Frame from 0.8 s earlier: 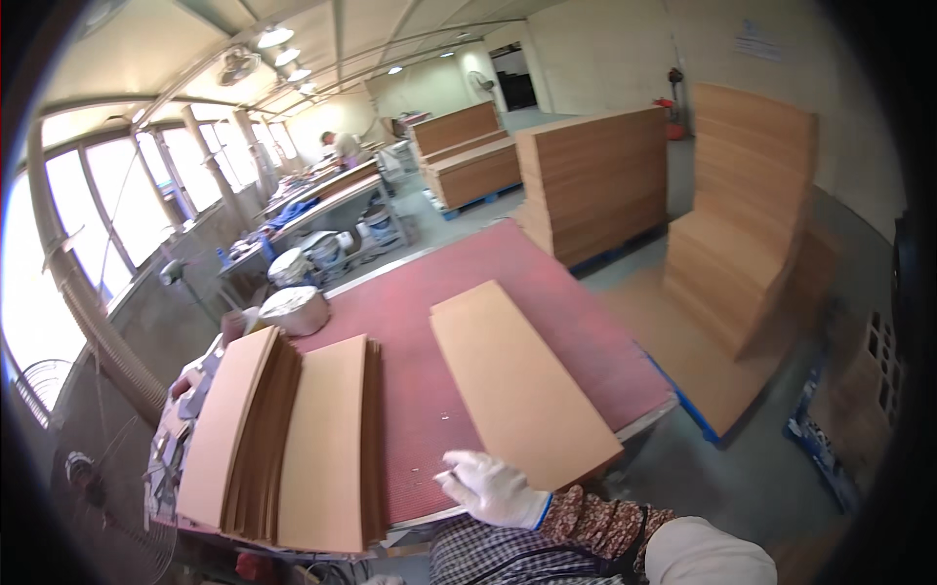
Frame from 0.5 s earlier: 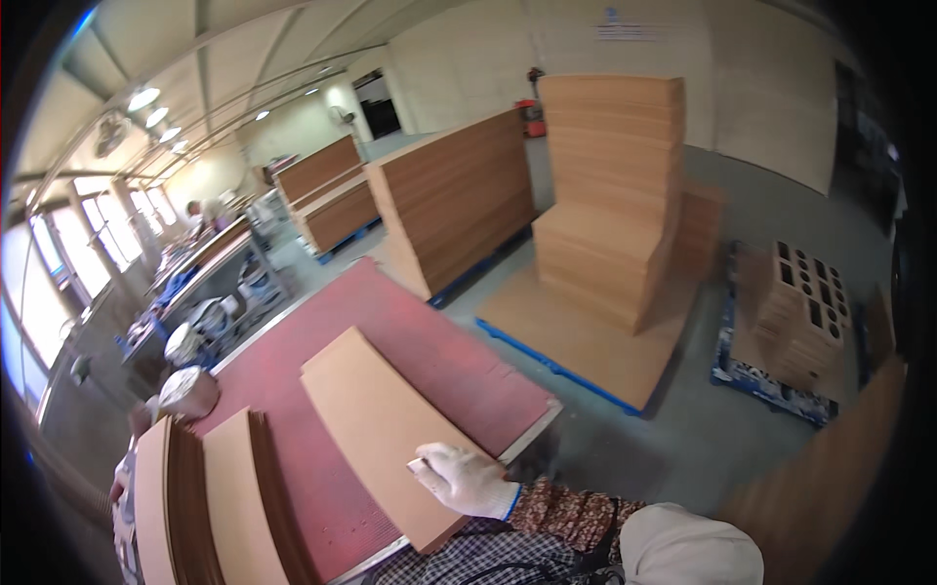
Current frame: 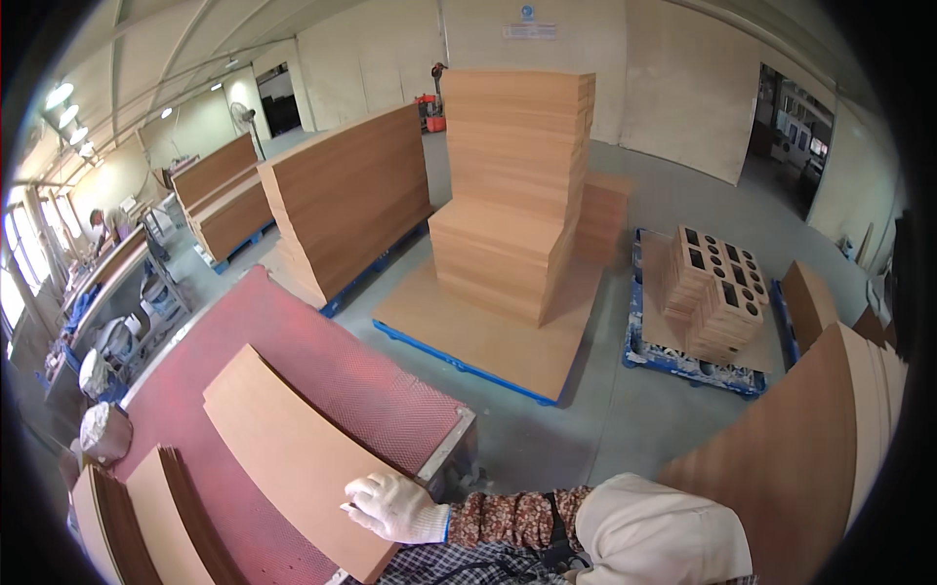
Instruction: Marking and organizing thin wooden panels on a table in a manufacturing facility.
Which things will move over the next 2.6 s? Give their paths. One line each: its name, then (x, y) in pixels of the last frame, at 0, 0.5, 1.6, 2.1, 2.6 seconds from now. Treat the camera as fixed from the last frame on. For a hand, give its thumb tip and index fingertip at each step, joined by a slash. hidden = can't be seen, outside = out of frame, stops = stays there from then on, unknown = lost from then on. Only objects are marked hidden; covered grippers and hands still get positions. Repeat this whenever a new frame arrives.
left hand: (397, 568)/(399, 565) outside/(410, 584) outside outside outside

